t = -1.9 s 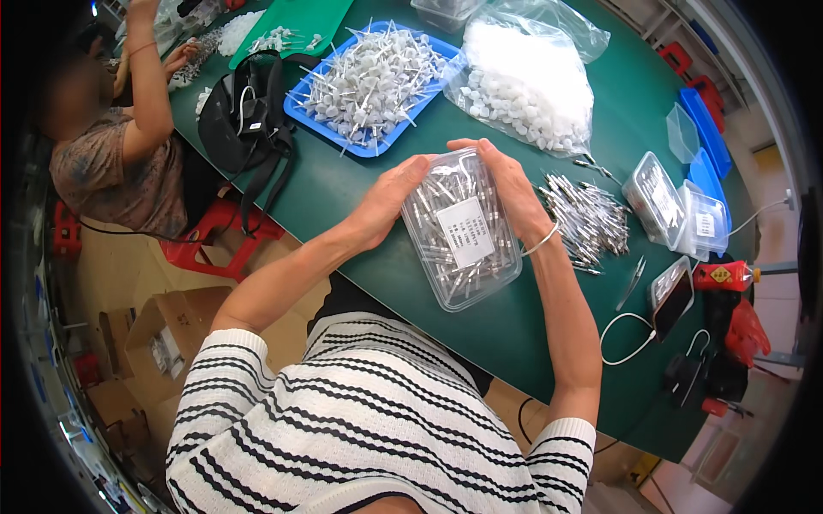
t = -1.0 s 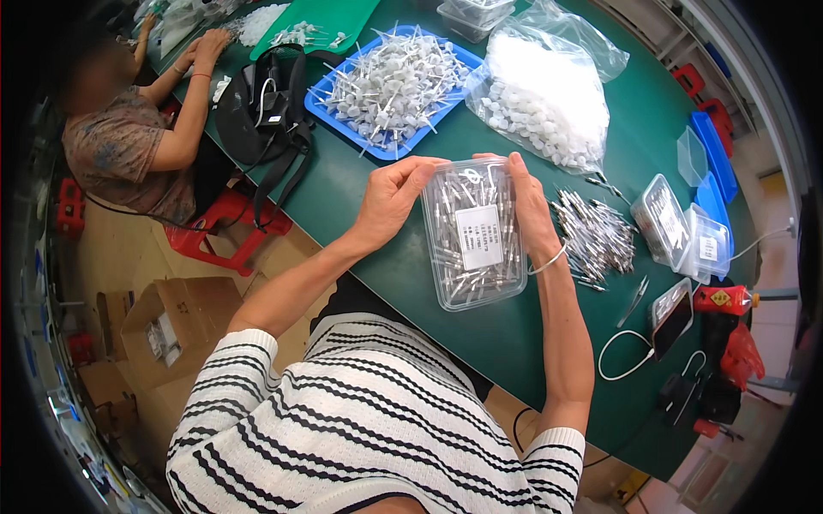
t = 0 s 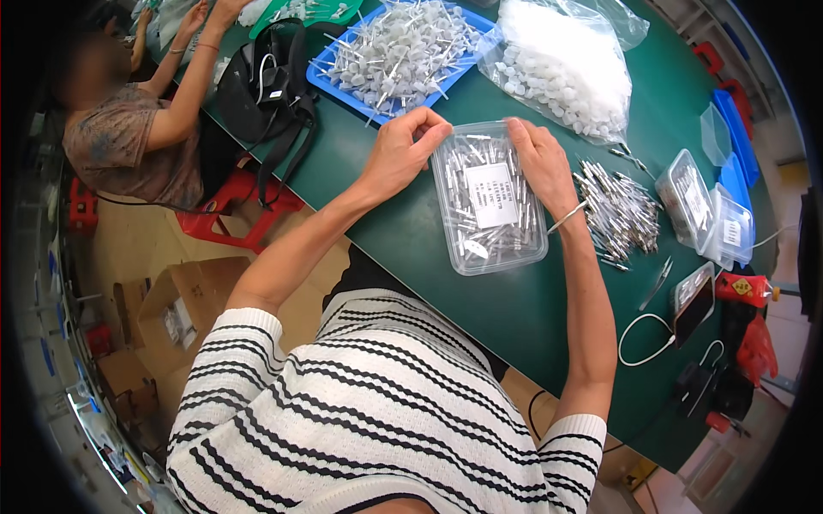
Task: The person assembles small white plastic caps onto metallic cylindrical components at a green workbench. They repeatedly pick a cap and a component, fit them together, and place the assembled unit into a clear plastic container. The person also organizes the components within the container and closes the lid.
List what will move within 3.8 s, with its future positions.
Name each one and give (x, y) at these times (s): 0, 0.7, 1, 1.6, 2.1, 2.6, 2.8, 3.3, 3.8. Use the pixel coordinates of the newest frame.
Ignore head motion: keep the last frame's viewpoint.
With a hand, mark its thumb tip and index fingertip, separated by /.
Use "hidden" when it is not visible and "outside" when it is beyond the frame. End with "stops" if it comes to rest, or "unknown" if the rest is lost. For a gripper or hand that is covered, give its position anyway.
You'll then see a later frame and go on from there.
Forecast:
clear plastic container of metal components: (489, 200) (491, 199) (488, 199) (492, 199) (493, 196) (486, 184) (489, 202) (513, 183) (513, 183)
clear plastic lid with white label: (490, 195) (491, 193) (490, 192) (495, 192) (486, 190) (483, 170) (512, 168) (602, 169) (582, 328)
left hand: (446, 128)/(446, 136) (450, 124)/(457, 119) (452, 125)/(458, 117) (453, 131)/(461, 123) (447, 134)/(456, 125) (446, 148)/(454, 113) (457, 176)/(463, 129) (493, 269)/(527, 188) (503, 259)/(552, 213)
right hand: (514, 123)/(511, 127) (515, 150)/(525, 114) (475, 272)/(485, 199) (465, 260)/(475, 218) (443, 266)/(512, 196) (483, 237)/(514, 184) (526, 226)/(536, 198) (650, 211)/(629, 192) (636, 317)/(633, 308)

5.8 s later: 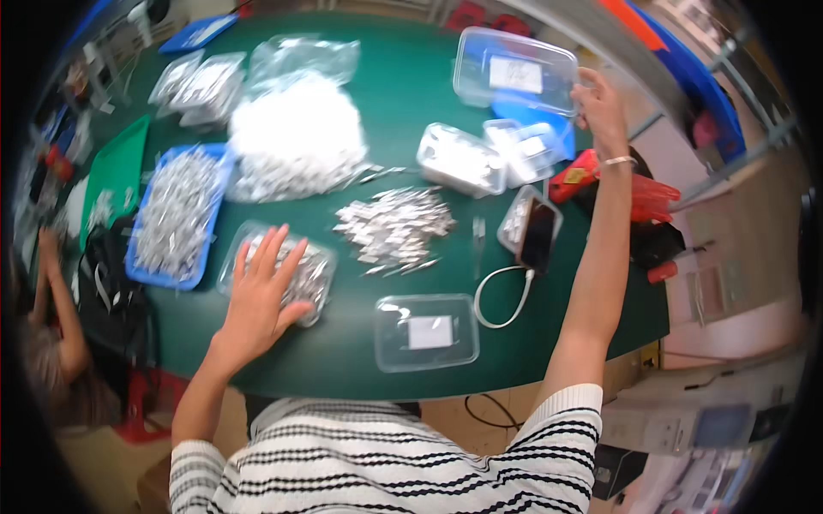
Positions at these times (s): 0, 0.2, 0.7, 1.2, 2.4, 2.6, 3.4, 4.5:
clear plastic lid with white label: (516, 73) (375, 133) (365, 211) (364, 220) (338, 235) (341, 235) (288, 270) (287, 272)
left hand: (304, 303)/(303, 246) (221, 270)/(218, 234) (298, 313)/(296, 291) (335, 282)/(333, 250) (279, 308)/(266, 252) (276, 303)/(267, 248) (237, 256)/(236, 227) (245, 252)/(250, 218)
right hand: (573, 86)/(572, 74) (450, 163)/(450, 128) (415, 260)/(420, 227) (418, 263)/(424, 233) (397, 269)/(403, 238) (398, 270)/(404, 238) (343, 289)/(352, 253) (338, 289)/(348, 247)

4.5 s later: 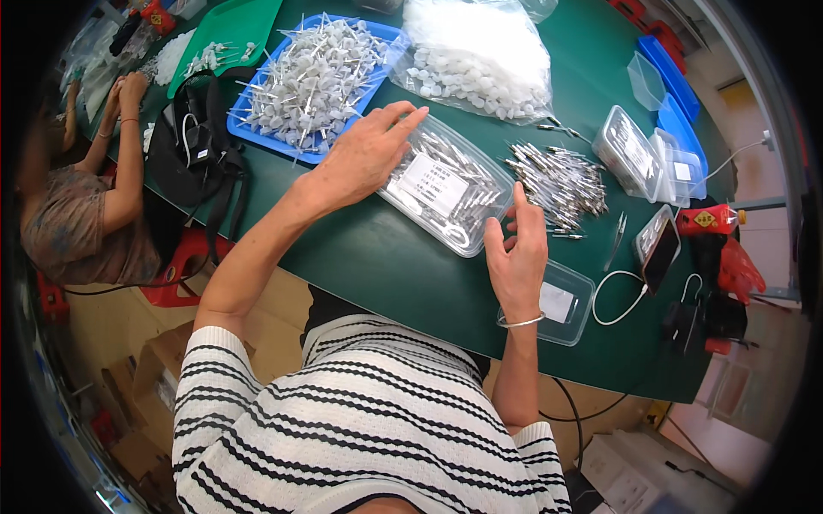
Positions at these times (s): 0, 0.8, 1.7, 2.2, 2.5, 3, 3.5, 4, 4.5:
left hand: (400, 146)/(423, 112) (417, 200)/(433, 121) (411, 217)/(436, 123) (396, 138)/(405, 132) (398, 139)/(401, 143) (392, 135)/(397, 135) (397, 143)/(393, 149) (385, 160)/(385, 163) (383, 159)/(387, 144)
right hand: (493, 224)/(520, 186) (484, 225)/(509, 183) (437, 232)/(493, 159) (419, 230)/(454, 156) (417, 229)/(442, 159) (420, 232)/(461, 153) (387, 199)/(421, 125) (387, 202)/(414, 129) (458, 215)/(483, 152)

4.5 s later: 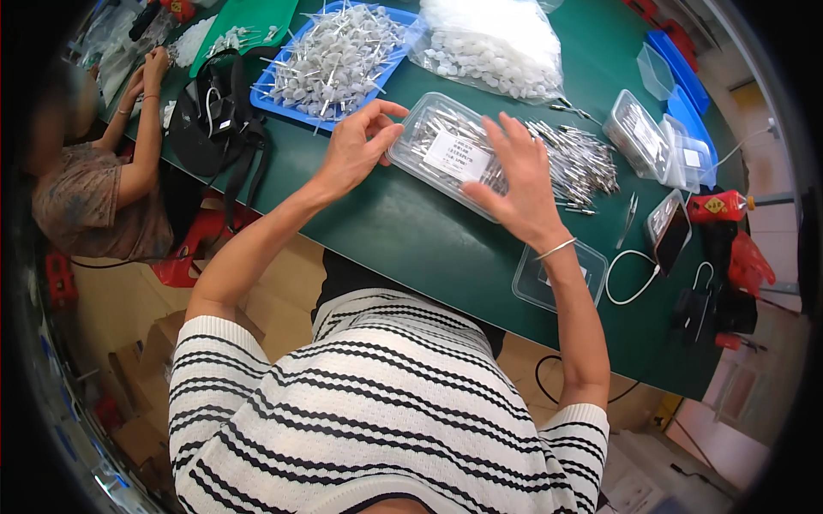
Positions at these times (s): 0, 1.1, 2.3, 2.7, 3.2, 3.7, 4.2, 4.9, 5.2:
clear plastic lid with white label: (457, 155) (465, 155) (680, 154) stops
clear plastic lid with small white label: (691, 157) (685, 161) (752, 206) (705, 149) (496, 119) (458, 150) stops
left hand: (400, 128)/(403, 115) (431, 191)/(487, 123) (665, 162)/(699, 145) (690, 84)/(678, 119) (446, 76)/(458, 55) (422, 113)/(433, 84) (418, 110)/(431, 91) (438, 151)/(458, 107) (434, 188)/(462, 107)
right hand: (472, 179)/(495, 121) (696, 181)/(705, 189) (760, 232)/(763, 234) (702, 183)/(714, 177) (560, 117)/(560, 95) (517, 139)/(515, 131) (512, 141)/(505, 135) (511, 146)/(504, 136) (477, 168)/(501, 123)

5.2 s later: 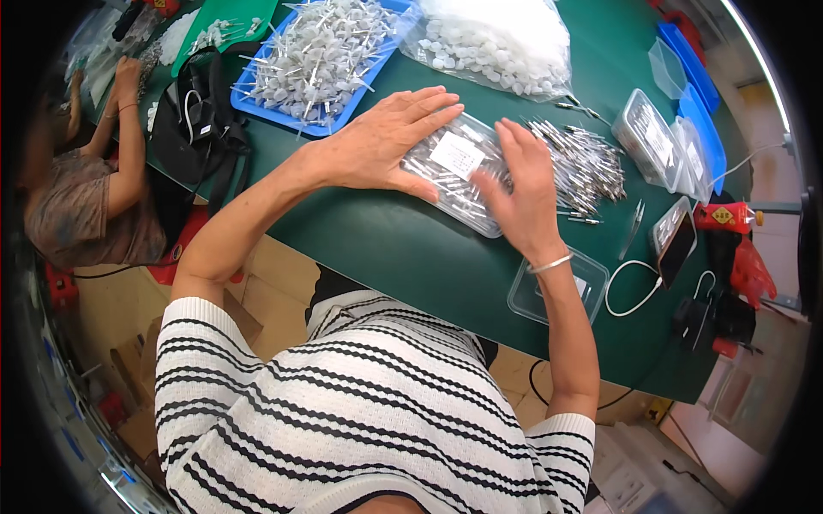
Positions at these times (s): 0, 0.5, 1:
left hand: (429, 198)/(461, 109) (437, 207)/(469, 116) (426, 198)/(480, 115)
right hand: (476, 177)/(504, 128) (463, 221)/(491, 143) (467, 219)/(490, 124)

